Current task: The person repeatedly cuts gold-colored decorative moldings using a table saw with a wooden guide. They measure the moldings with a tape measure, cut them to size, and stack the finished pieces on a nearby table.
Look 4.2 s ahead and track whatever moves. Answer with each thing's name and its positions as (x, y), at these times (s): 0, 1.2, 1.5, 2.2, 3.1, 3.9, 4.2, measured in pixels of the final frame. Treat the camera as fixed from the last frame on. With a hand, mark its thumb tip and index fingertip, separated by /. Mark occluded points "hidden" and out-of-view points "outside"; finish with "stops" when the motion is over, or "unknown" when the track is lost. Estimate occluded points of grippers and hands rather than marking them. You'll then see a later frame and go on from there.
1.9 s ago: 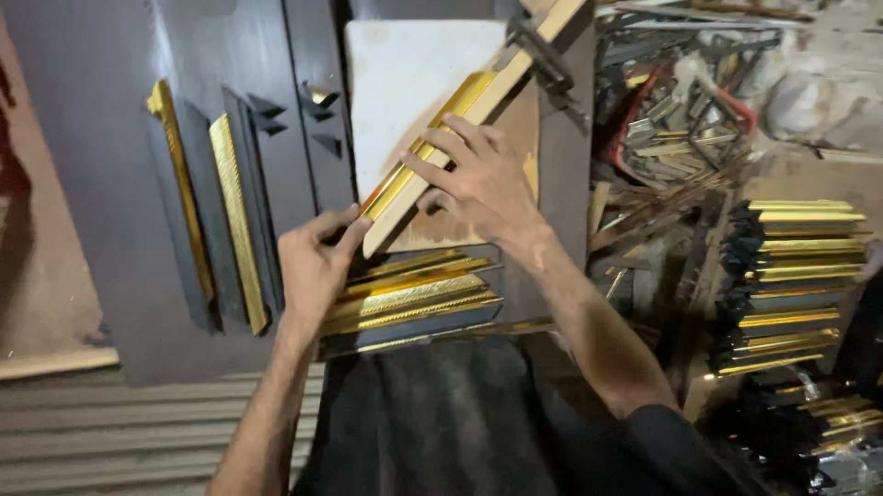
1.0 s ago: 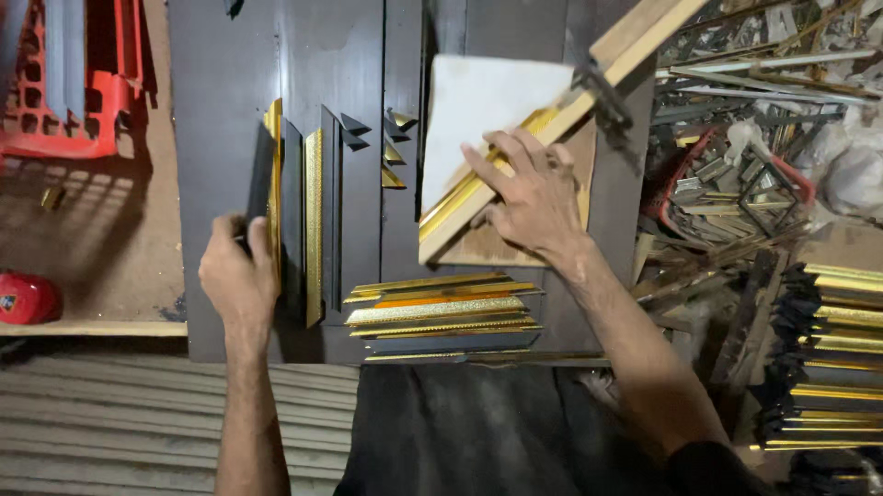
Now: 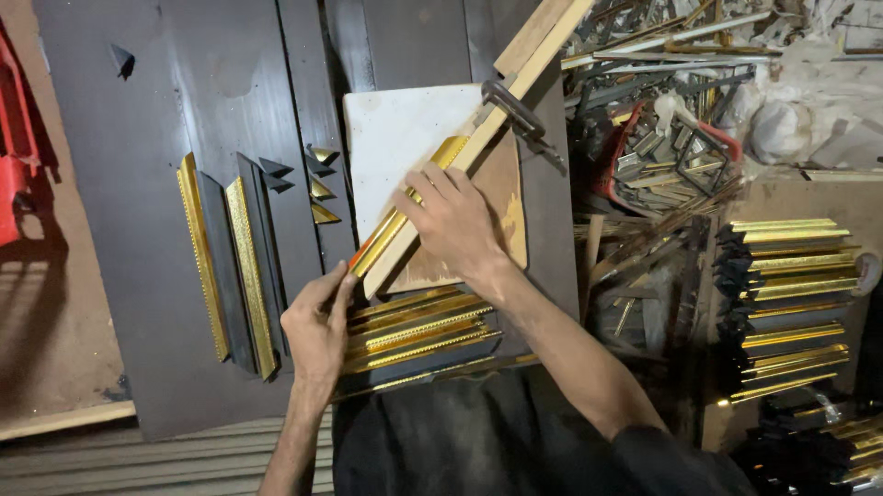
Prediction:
wooden miter sled with clamped diagonal fence: (436, 189) (436, 189) (436, 189) (436, 189) (430, 136) (436, 175) (436, 175)
gold molding strip with dark back: (407, 207) (419, 217) (388, 306) (425, 299) hidden hidden hidden
gold molding strip with dark back: (203, 258) (180, 251) (139, 296) (410, 203) (411, 149) (423, 266) (422, 274)
left hand: (350, 279)/(338, 258) (177, 258)/(151, 248) (175, 303)/(170, 288) (360, 269)/(348, 256) (255, 280)/(251, 274) (276, 299)/(271, 291) (271, 297)/(266, 289)
right hand: (408, 211)/(398, 188) (407, 220)/(404, 222) (408, 323)/(393, 307) (405, 222)/(400, 186) (408, 175)/(373, 168) (405, 270)/(414, 266) (407, 273)/(412, 267)

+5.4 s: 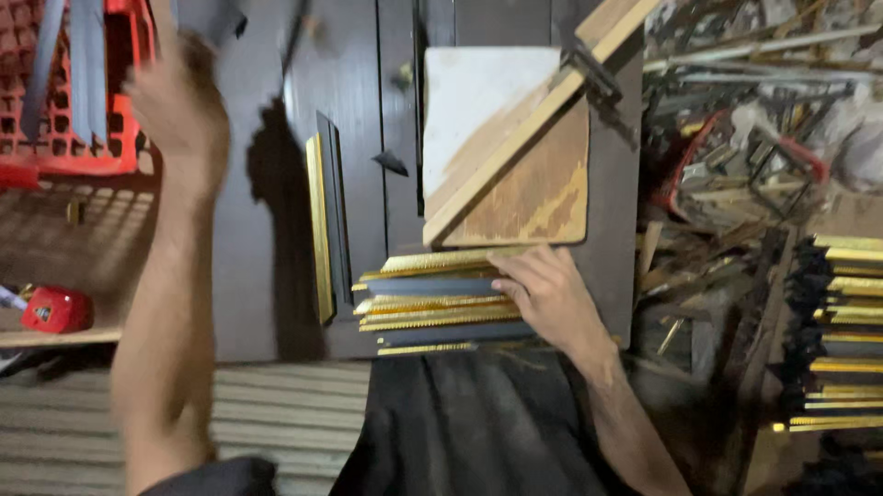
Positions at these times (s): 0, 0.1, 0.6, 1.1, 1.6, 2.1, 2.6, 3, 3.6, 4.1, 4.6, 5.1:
wooden miter sled with clamped diagonal fence: (506, 146) (506, 146) (506, 146) (506, 146) (506, 146) (505, 67) (505, 165) (505, 161) (502, 165) (506, 101) (506, 166) (506, 166)
gold molding strip with dark back: (207, 21) (193, 14) (341, 148) (338, 250) (475, 163) (473, 80) (484, 172) hidden hidden hidden hidden hidden
gold molding strip with dark back: (320, 230) (320, 230) (320, 230) (320, 230) (320, 230) (320, 230) (275, 215) (392, 259) (482, 174) (488, 104) (443, 281) hidden
gold molding strip with dark back: (335, 209) (335, 209) (335, 209) (335, 209) (335, 209) (335, 209) (335, 209) (335, 209) (335, 209) (323, 200) (316, 213) (467, 190)
left hand: (187, 57)/(185, 39) (184, 41)/(191, 36) (339, 198)/(323, 171) (376, 255)/(373, 241) (415, 226)/(403, 223) (333, 195)/(322, 189) (272, 224)/(262, 220) (389, 264)/(375, 255) (422, 238)/(414, 227) (331, 227)/(310, 218) (308, 244)/(286, 222) (409, 242)/(402, 232)
right hand: (499, 288)/(496, 258) (499, 290)/(497, 260) (488, 290)/(475, 214) (433, 249)/(413, 234) (470, 190)/(468, 154) (484, 111)/(461, 97) (493, 193)/(474, 178) (429, 283)/(425, 250) (484, 217)/(450, 197) (472, 138)/(447, 124) (441, 278)/(435, 265) (474, 179)/(471, 165)

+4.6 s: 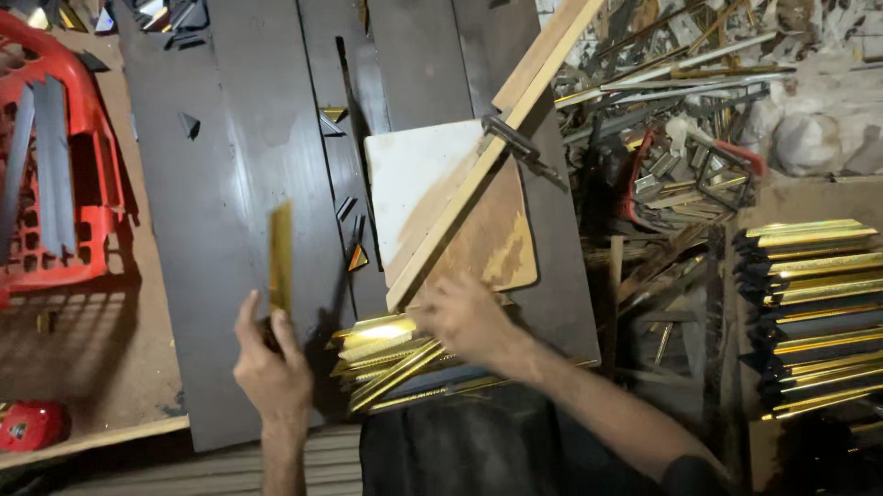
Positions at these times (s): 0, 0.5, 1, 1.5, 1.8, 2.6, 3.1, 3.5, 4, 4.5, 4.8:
wooden miter sled with clamped diagonal fence: (451, 209) (451, 209) (436, 146) (443, 206) stops
gold molding strip with dark back: (281, 282) (421, 239) (416, 168) (428, 223) (371, 285) hidden hidden hidden hidden hidden hidden
bundle of gold and dark molding strips: (425, 358) (425, 358) (425, 358) (425, 358) (425, 358) (448, 344) (431, 353) (403, 376) (363, 364) (444, 267) (709, 288)
left hand: (278, 312)/(254, 295) (375, 294)/(367, 286) (303, 280)/(298, 279) (276, 314)/(264, 296) (356, 313)/(329, 275) unknown
right hand: (411, 323)/(404, 312) (427, 226)/(422, 214) (427, 191)/(398, 184) (431, 244)/(423, 191) (419, 280)/(411, 275) (448, 363)/(477, 352) (425, 354)/(453, 375) (396, 382)/(434, 363) (381, 395)/(398, 342) (453, 365)/(447, 348) (704, 351)/(720, 321)

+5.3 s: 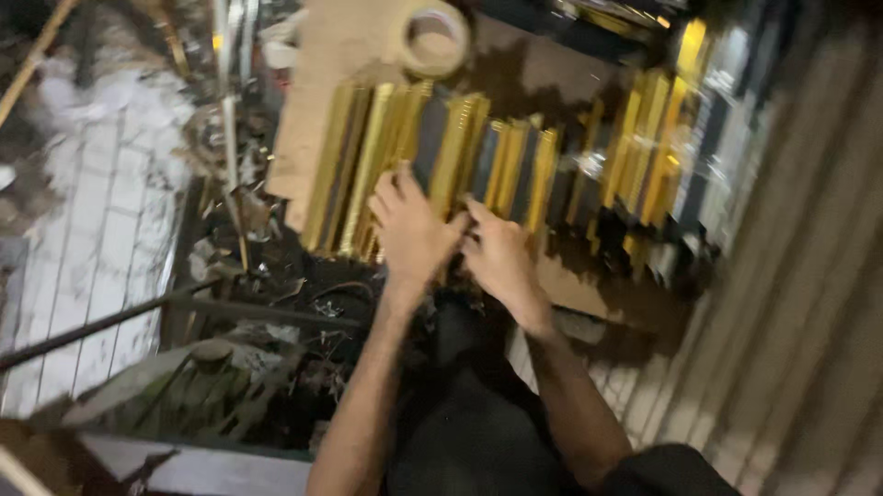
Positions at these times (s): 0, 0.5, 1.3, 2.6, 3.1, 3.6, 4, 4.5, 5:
bundle of gold and dark molding strips: (444, 179) (394, 138) hidden hidden hidden hidden hidden hidden hidden
left hand: (465, 212)/(402, 164) (397, 267)/(352, 242) outside outside outside outside outside outside outside
right hand: (464, 233)/(466, 187) (420, 136)/(416, 126) (233, 484)/(244, 456) (222, 467)/(244, 441) (240, 467)/(265, 446) (236, 459)/(254, 439) (256, 447)/(268, 427) (251, 467)/(257, 446) (243, 489)/(247, 466)

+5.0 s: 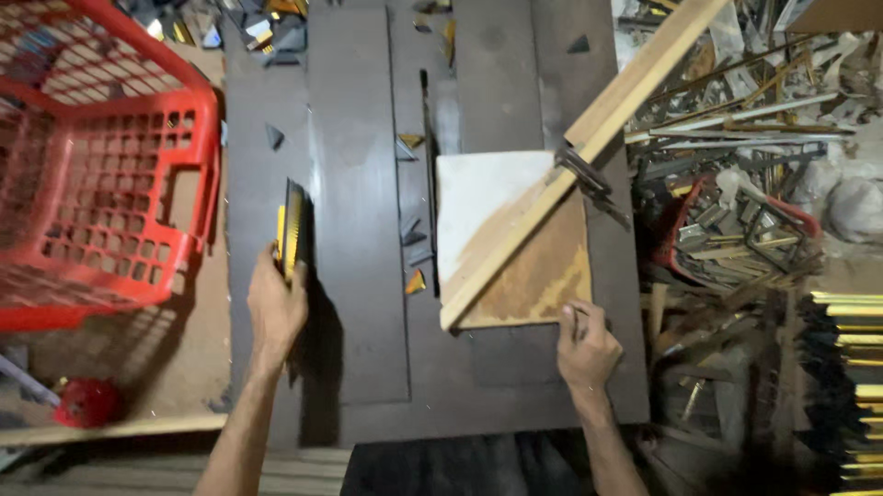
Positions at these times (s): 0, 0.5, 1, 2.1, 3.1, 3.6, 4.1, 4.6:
wooden miter sled with clamped diagonal fence: (513, 238) (513, 238) (513, 238) (515, 246) (518, 288) (518, 288) (508, 169) (519, 259)
gold molding strip with dark back: (295, 248) (314, 281) (335, 260) (323, 360) (369, 393) (495, 296) (481, 181) (496, 267)
left hand: (302, 256)/(272, 233) (303, 297)/(318, 265) (335, 260)/(360, 262) (322, 363)/(328, 352) (345, 414)/(348, 388) (440, 360)/(431, 343) (293, 299)/(284, 294) (272, 313)/(244, 313)
right hand: (566, 303)/(577, 299) (563, 307)/(571, 303) (573, 304)/(581, 301) (493, 263)/(499, 230) (442, 366)/(432, 358) (496, 339)/(481, 306) (490, 199)/(468, 194) (507, 287)/(483, 268)

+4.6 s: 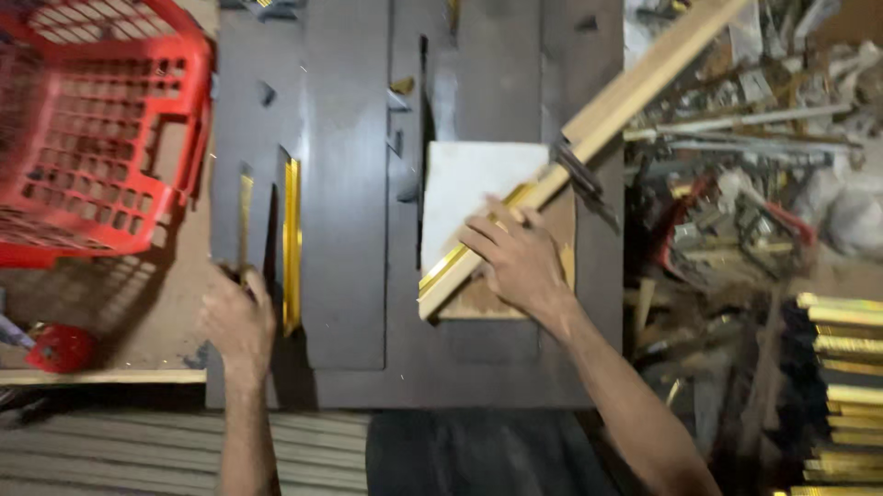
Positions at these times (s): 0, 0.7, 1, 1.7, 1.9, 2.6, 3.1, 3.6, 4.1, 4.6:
wooden miter sled with clamped diagonal fence: (499, 230) (499, 231) (499, 231) (499, 146) (500, 230) (498, 234) (498, 234) (499, 133) (498, 231) (498, 231)
gold molding strip with dark back: (477, 237) (462, 366) stops
gold molding strip with dark back: (244, 241) (360, 322) (472, 246) (478, 156) (479, 240) (448, 358) stops
gold molding strip with dark back: (277, 234) (277, 234) (277, 234) (277, 234) (286, 232) (332, 327) (479, 238) (479, 138) (458, 280) (457, 318)
gold molding strip with dark back: (292, 245) (292, 245) (292, 245) (292, 245) (292, 245) (292, 245) (292, 245) (292, 245) (266, 247) (339, 330)
left hand: (253, 266)/(225, 264) (365, 318)/(366, 313) (415, 297)/(406, 284) (296, 256)/(271, 248) (287, 253)/(269, 263) (375, 304)/(371, 300) (423, 289)/(416, 283) (302, 254)/(271, 240) (254, 268)/(239, 271) (358, 322)/(361, 318)
right hand: (487, 258)/(465, 237) (443, 282)/(429, 277) (482, 250)/(470, 227) (468, 192)/(451, 175) (491, 260)/(464, 237) (438, 291)/(423, 282) (479, 281)/(464, 243) (478, 169)/(453, 160) (457, 275)/(443, 266) (416, 330)/(399, 314)

